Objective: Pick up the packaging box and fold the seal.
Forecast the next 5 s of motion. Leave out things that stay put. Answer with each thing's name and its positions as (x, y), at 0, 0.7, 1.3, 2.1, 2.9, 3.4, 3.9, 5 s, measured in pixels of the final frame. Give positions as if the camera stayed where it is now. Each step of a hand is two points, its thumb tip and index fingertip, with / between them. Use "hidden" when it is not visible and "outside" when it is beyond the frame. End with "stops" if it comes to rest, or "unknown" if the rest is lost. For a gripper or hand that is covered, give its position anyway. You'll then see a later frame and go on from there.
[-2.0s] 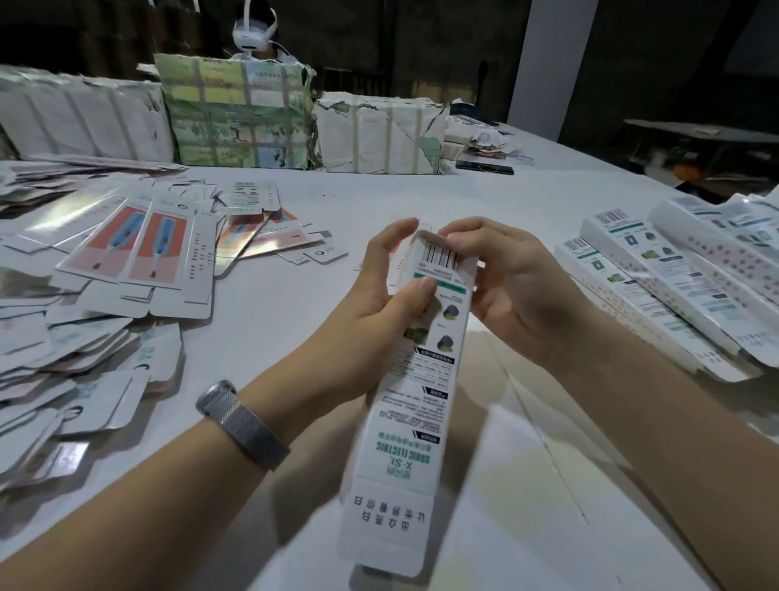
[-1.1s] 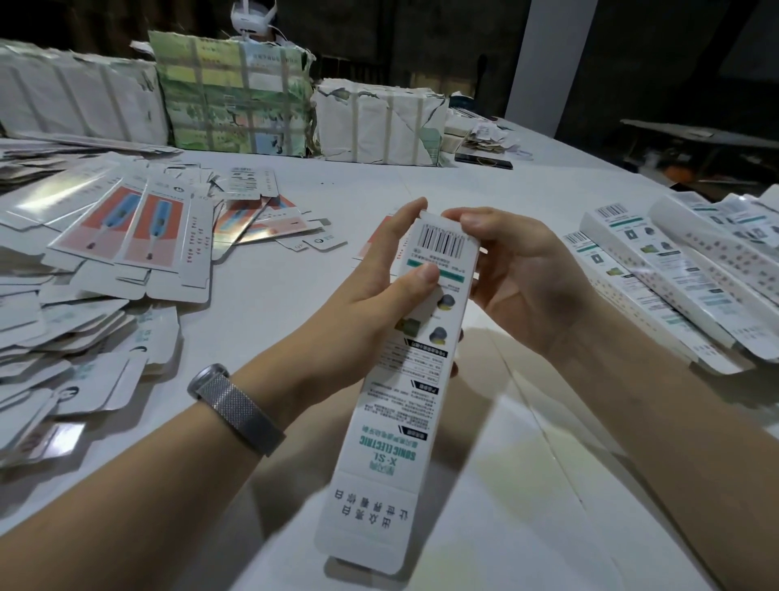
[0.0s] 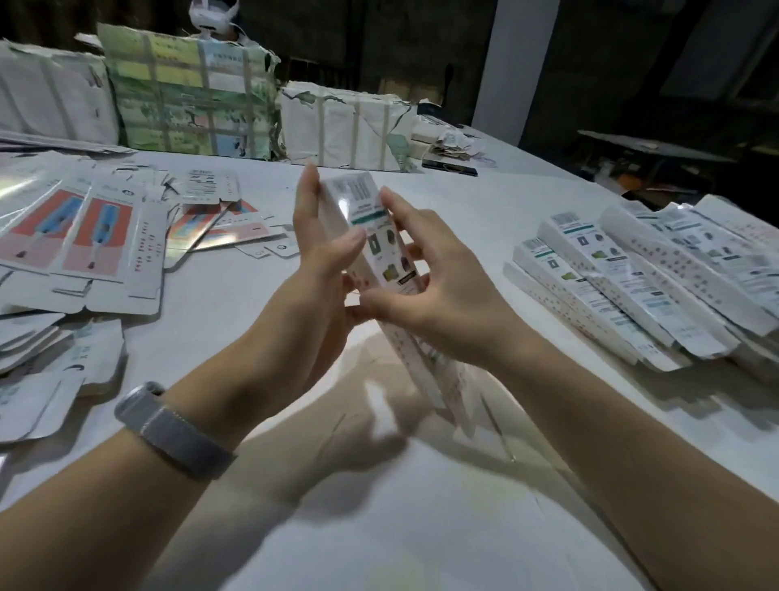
white toothbrush packaging box: (396, 292) (745, 284) (706, 270) (659, 254) stops
white toothbrush packaging box: (43, 229) (43, 229) (43, 229) (340, 240) (366, 323) (371, 337) (386, 356) (429, 324)
left hand: (370, 237)/(319, 151) (353, 249)/(362, 244) (232, 278)/(216, 229) (297, 263)/(311, 220) (403, 334)/(412, 237) (380, 216)/(379, 265) unknown
right hand: (357, 293)/(376, 188) (635, 230)/(626, 211) (439, 241)/(426, 230) (415, 222)/(392, 215) (400, 232)/(398, 186) (390, 244)/(401, 218) (425, 213)/(432, 245) (443, 197)/(452, 174)

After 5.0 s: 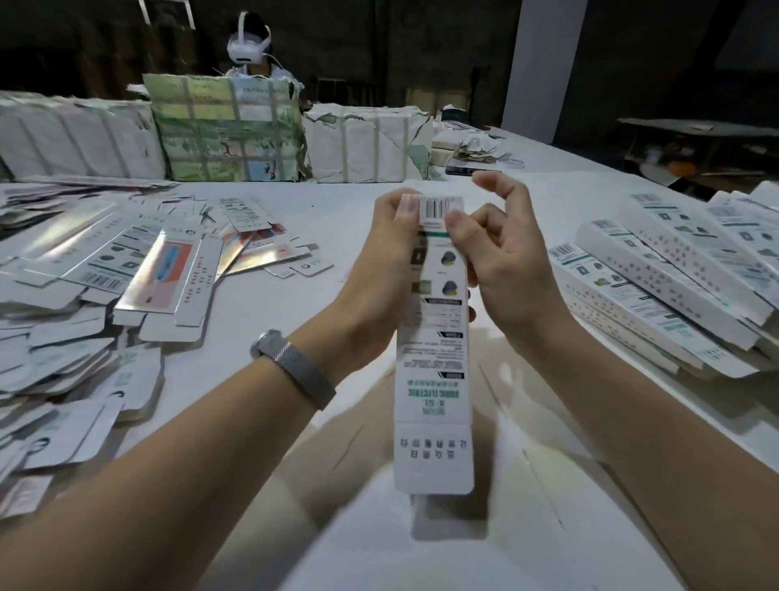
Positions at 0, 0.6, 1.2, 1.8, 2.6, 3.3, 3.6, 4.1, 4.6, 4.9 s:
white toothbrush packaging box: (433, 341) (421, 371) (430, 388) (432, 392) (438, 374) (527, 217) outside (721, 227) stops
white toothbrush packaging box: (170, 278) (170, 278) (170, 278) (170, 278) (170, 278) hidden hidden hidden (211, 259) (299, 235)
left hand: (418, 210)/(433, 224) (408, 237)/(415, 205) (424, 243)/(433, 252) (442, 248)/(444, 200) (416, 227)/(428, 233) (400, 201)/(389, 155) (431, 248)/(447, 222) (270, 283)/(242, 253) (257, 292)/(255, 266) (267, 269)/(282, 214)
right hand: (450, 212)/(459, 187) (438, 243)/(433, 244) (446, 226)/(454, 246) (454, 232)/(452, 239) (444, 214)/(419, 222) (466, 235)/(475, 163) (728, 201)/(719, 168) (455, 234)/(440, 227) (393, 303)/(377, 295) (394, 297)/(380, 276)

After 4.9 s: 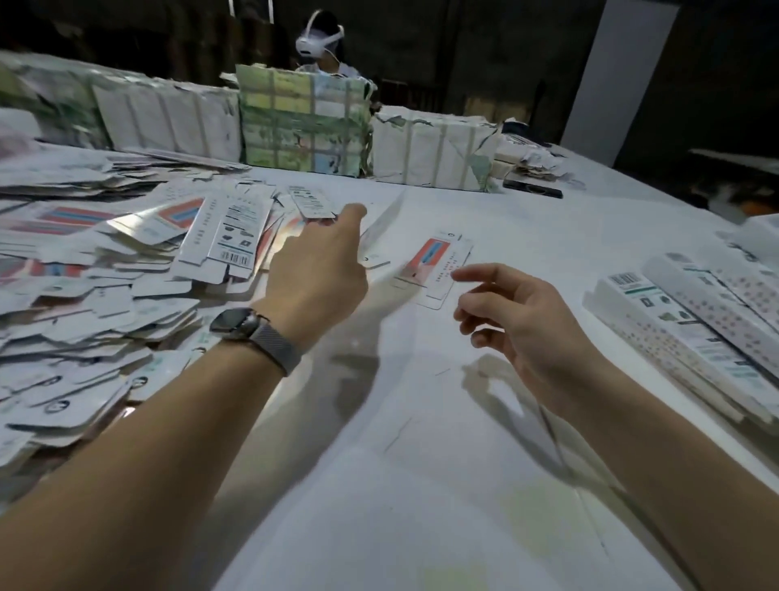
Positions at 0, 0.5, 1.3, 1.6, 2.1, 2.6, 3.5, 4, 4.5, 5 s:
white toothbrush packaging box: (375, 229) (498, 326) (484, 362) (510, 383) (524, 394) (498, 389) (503, 403) (461, 409) (479, 388) (561, 305)
left hand: (339, 257)/(359, 208) (458, 337)/(514, 244) (484, 286)/(502, 270) (500, 291)/(481, 219) (495, 294)/(485, 250) (489, 282)/(486, 229) (515, 309)/(500, 231) (489, 300)/(510, 249) (477, 281)/(483, 236) (459, 237)/(438, 212)
right hand: (459, 300)/(449, 278) (515, 252)/(521, 192) (520, 232)/(546, 251) (521, 235)/(541, 232) (510, 240)/(498, 256) (511, 252)/(530, 218) (518, 252)/(516, 261) (524, 257)/(526, 275) (534, 226)/(485, 245) (457, 312)/(491, 212)

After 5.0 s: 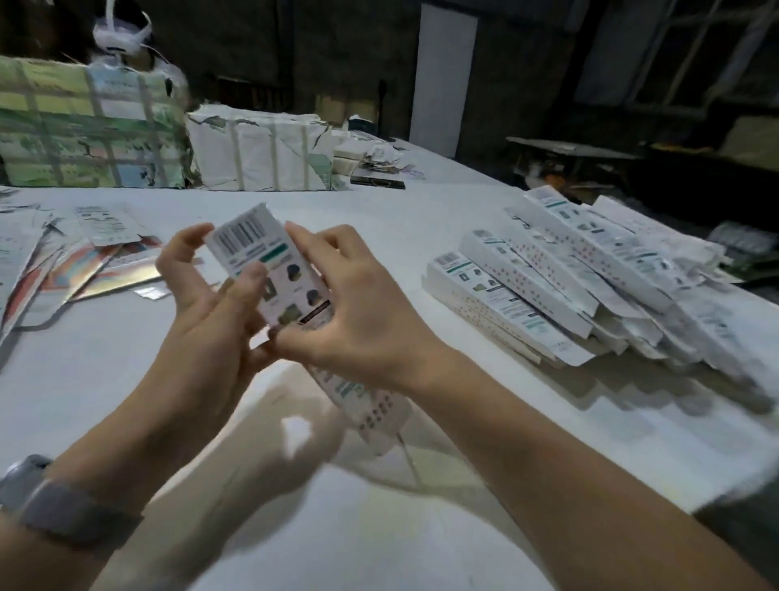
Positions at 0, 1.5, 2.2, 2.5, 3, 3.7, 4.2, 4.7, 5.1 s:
white toothbrush packaging box: (304, 319) hidden (552, 264) stops
white toothbrush packaging box: outside outside (196, 263) (300, 333) (286, 361) (278, 385) (290, 385) (280, 386) (298, 387)
left hand: (249, 249)/(215, 225) (40, 340)/(0, 300) (229, 329)/(228, 269) (308, 391)/(334, 293) (259, 284)/(321, 302) (259, 274)/(341, 318) (264, 270)/(348, 320) (284, 278)/(356, 336) (294, 270)/(365, 346)
right hand: (269, 331)/(288, 216) (227, 371)/(217, 372) (305, 266)/(278, 258) (338, 231)/(324, 205) (304, 259)/(309, 204) (310, 240)/(331, 275) (326, 236)/(341, 261) (310, 229)/(315, 267) (338, 233)/(335, 269)

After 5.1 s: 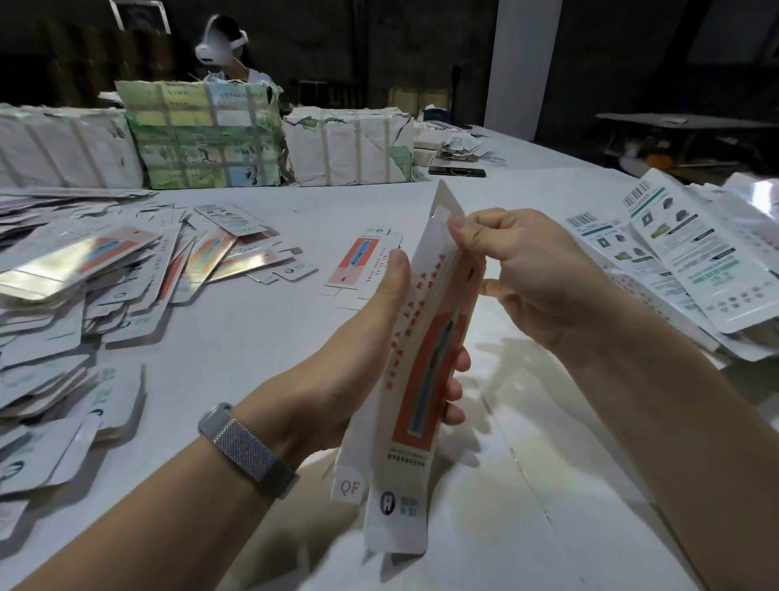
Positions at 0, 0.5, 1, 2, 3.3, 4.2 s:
white toothbrush packaging box: (414, 366) (405, 362) (418, 384) (431, 399) (398, 418) (388, 419)
left hand: (407, 254)/(466, 333) (461, 308)/(449, 282) (420, 313)/(374, 217) (400, 276)/(399, 246) (409, 302)/(410, 224) (397, 290)/(400, 238)
right hand: (443, 219)/(440, 255) (432, 208)/(434, 246) (424, 226)/(417, 224) (430, 243)/(424, 228) (424, 246)/(410, 252) (412, 249)/(391, 249)

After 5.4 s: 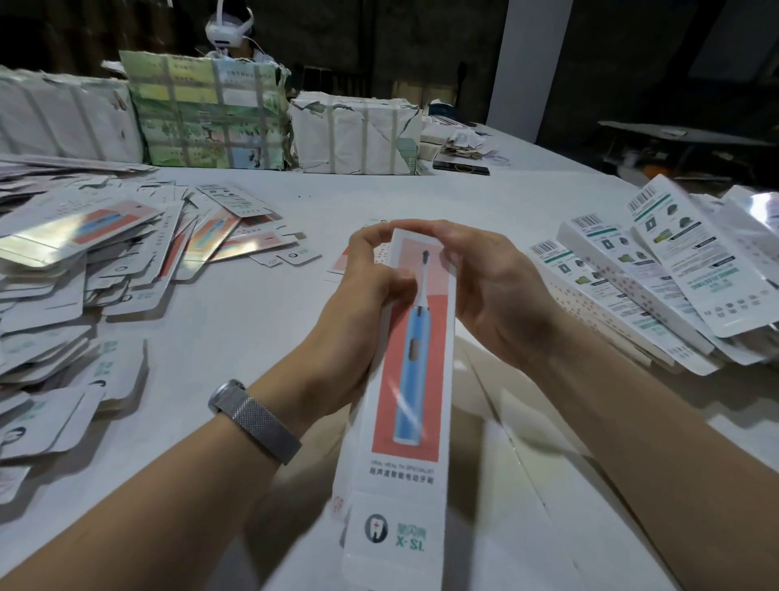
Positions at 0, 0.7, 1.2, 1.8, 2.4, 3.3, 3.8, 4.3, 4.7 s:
white toothbrush packaging box: (405, 396) (563, 175) (775, 258) (727, 255) (663, 250) stops
white toothbrush packaging box: (75, 232) (75, 232) (75, 232) (75, 232) (137, 230) (396, 273) (389, 310) (388, 308) (402, 333)
right hand: (437, 229)/(392, 232) (476, 229)/(477, 171) (645, 202)/(630, 182) (411, 302)/(397, 300) (411, 297)/(400, 296) (423, 236)/(432, 169) (421, 251)/(435, 175) (417, 236)/(427, 167) (419, 240)/(414, 183)

